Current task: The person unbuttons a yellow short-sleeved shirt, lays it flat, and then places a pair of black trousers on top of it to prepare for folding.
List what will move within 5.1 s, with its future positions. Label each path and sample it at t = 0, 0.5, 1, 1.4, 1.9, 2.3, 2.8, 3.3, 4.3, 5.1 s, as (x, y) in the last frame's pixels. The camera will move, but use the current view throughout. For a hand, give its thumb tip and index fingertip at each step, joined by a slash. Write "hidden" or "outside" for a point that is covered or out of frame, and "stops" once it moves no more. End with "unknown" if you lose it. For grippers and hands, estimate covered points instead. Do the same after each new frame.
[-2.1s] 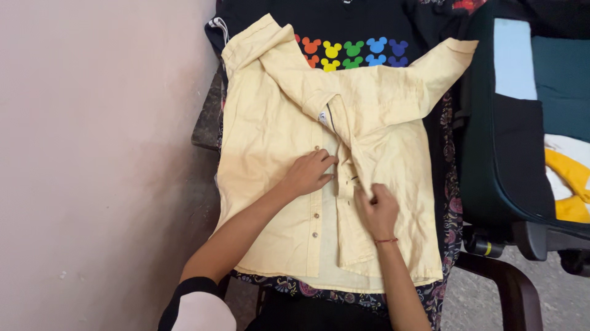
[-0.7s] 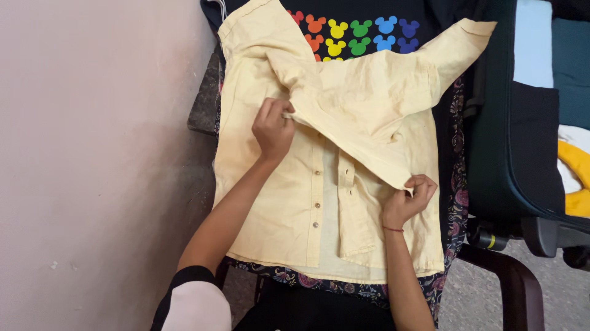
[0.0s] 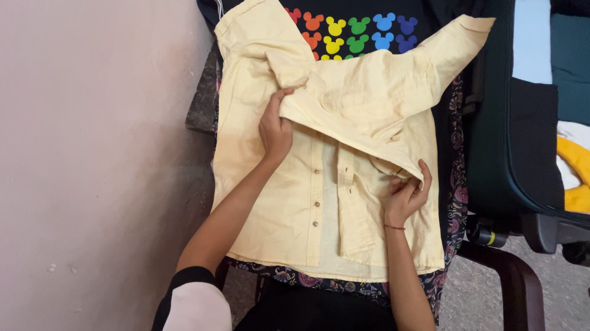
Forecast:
pale yellow button-up shirt: (327, 147) (328, 147) (327, 143) (326, 144) (327, 148) (329, 145) (330, 151) (367, 146) (356, 187) (326, 93)
left hand: (282, 116)/(289, 89) (292, 119)/(298, 101) (321, 132)/(338, 119) (356, 174)/(350, 172) (347, 152)/(356, 142) (286, 97)/(284, 88) (278, 122)/(284, 108) (267, 19)/(272, 4) (247, 97)/(236, 88) (302, 67)/(291, 40)
right hand: (414, 179)/(419, 161) (401, 173)/(416, 167) (396, 174)/(401, 170) (355, 174)/(364, 168) (380, 175)/(379, 164) (415, 167)/(417, 166) (459, 178)/(461, 177) (584, 141)/outside outside/(560, 9) (402, 54)/(416, 38)

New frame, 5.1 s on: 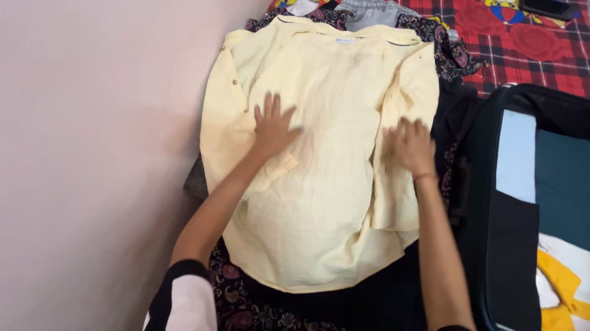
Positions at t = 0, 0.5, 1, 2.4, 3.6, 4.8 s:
pale yellow button-up shirt: (321, 154) (326, 131) (333, 129) (324, 135) (327, 147) (325, 170)
left hand: (301, 129)/(293, 104) (271, 187)/(262, 161) (169, 163)/(178, 159) (268, 215)/(264, 209) (267, 204)/(264, 203) (292, 262)/(297, 235)
right hand: (392, 129)/(405, 116) (387, 201)/(397, 186) (477, 215)/(462, 196) (368, 254)/(366, 252) (400, 272)/(394, 256) (445, 285)/(448, 286)

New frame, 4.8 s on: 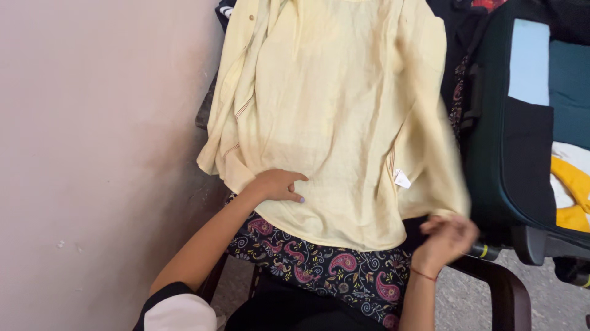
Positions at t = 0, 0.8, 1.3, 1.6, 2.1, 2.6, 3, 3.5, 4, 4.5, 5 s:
folded black trousers: (529, 159) (529, 159) (529, 159) (529, 159) (529, 159) (529, 159) (529, 159) (529, 159) (529, 159) (529, 159) (517, 161)
left hand: (301, 203)/(305, 180) (302, 199)/(305, 178) (303, 197)/(305, 178) (303, 198)/(305, 178) (298, 172)/(299, 161) (233, 111)/(219, 97) (164, 110)/(165, 89) (325, 162)/(324, 131) stops
right hand: (451, 214)/(454, 215) (375, 187)/(382, 171) (408, 188)/(456, 190) (427, 222)/(449, 221) (370, 199)/(369, 189) (375, 183)/(375, 175) (376, 182)/(376, 175) (377, 190)/(377, 183) (376, 188)/(377, 180) (545, 101)/(559, 89) (527, 149)/(539, 165)

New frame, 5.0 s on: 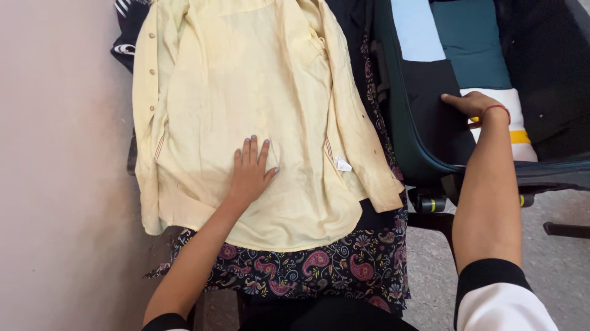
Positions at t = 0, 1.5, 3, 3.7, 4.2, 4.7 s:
folded black trousers: (436, 110) (472, 69) (246, 90) (239, 84) (240, 88) (236, 92)
left hand: (277, 169)/(265, 141) (276, 168)/(262, 140) (274, 167)/(262, 139) (228, 93)/(201, 80) (226, 97)/(207, 87) (224, 99)/(211, 89)
right hand: (444, 96)/(460, 106) (516, 32)/(498, 27) (268, 115)/(268, 105) (269, 56)/(277, 44) (264, 50)/(270, 52) (259, 80)/(270, 62)

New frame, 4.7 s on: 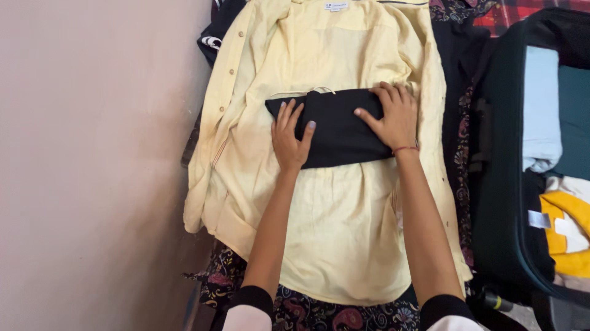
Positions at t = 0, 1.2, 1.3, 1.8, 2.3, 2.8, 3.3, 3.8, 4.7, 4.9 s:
folded black trousers: (339, 127) (348, 157) (349, 159) (350, 156) (347, 190) (345, 190) (339, 188) stops
left hand: (313, 121)/(302, 105) (313, 167)/(297, 131) (311, 165)/(297, 131) (309, 153)/(289, 127) (302, 149)/(283, 124) (317, 190)/(325, 168) (319, 252)/(316, 251) (338, 260)/(335, 249) (341, 245)/(335, 241) (357, 242)/(341, 242)
right hand: (357, 111)/(374, 94) (387, 223)/(393, 197) (387, 222)/(391, 200) (403, 223)/(395, 200) (351, 276)/(364, 251) (387, 232)/(382, 218) (388, 234)/(381, 222) (370, 231)/(380, 231) (383, 233)/(381, 235) (380, 233)/(378, 235)

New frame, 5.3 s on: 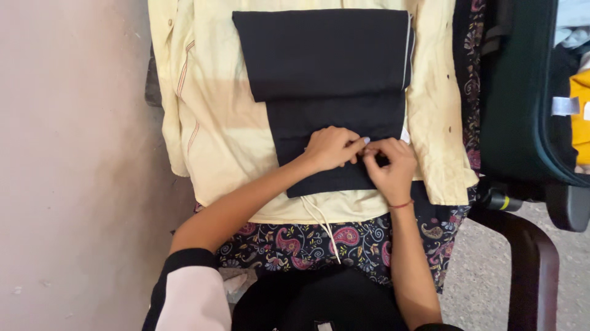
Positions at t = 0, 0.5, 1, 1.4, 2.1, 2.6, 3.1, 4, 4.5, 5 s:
left hand: (367, 141)/(359, 154) (373, 157)/(360, 152) (371, 147)/(366, 140) (373, 148)/(364, 141) (371, 148)/(362, 144) (370, 146)/(362, 147) (364, 146)/(357, 147) (300, 158)/(294, 158) (290, 140)/(273, 147) (297, 142)/(279, 126)
right hand: (370, 149)/(372, 150) (399, 136)/(397, 136) (395, 135)/(394, 134) (392, 133)/(391, 133) (392, 133)/(391, 132) (378, 140)/(385, 133) (377, 143)/(380, 133) (376, 142)/(380, 137) (397, 138)/(404, 132) (384, 127)/(406, 120)

